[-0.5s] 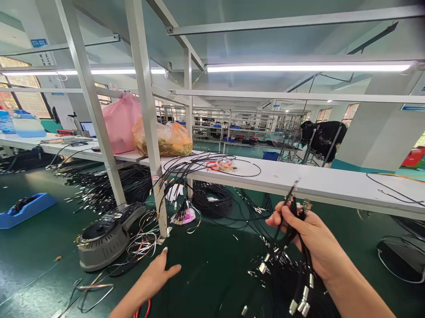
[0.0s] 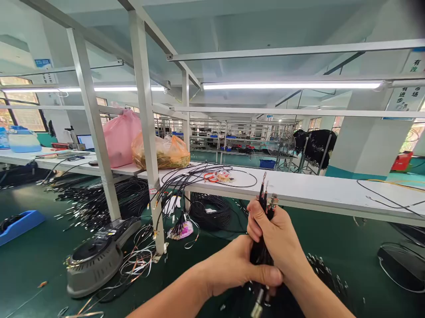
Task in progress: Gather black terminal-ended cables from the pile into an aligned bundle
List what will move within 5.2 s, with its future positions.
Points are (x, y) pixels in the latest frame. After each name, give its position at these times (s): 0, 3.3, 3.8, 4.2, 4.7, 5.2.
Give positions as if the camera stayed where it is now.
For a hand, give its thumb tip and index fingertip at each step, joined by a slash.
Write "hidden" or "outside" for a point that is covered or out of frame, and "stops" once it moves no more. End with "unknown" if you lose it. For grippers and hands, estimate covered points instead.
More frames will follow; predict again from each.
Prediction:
bundle of black terminal-ended cables: (262, 252) (255, 262) (248, 279) (253, 288) (239, 274) (248, 275)
right hand: (251, 199)/(250, 209) (243, 265)/(235, 263) unknown

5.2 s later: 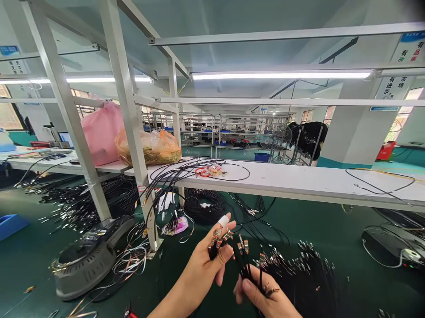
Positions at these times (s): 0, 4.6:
bundle of black terminal-ended cables: (238, 269) (251, 283)
left hand: (235, 242)/(232, 223) (259, 270)/(260, 274)
right hand: (240, 280)/(237, 295) (260, 260)/(256, 254)

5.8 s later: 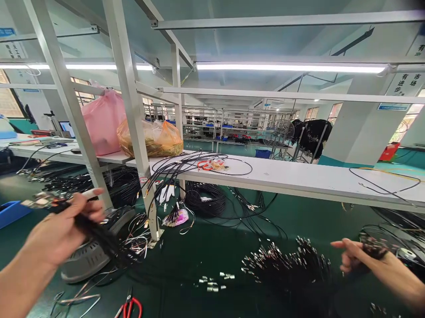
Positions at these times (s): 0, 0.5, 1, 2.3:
bundle of black terminal-ended cables: (214, 283) (216, 284) (219, 298) (256, 236)

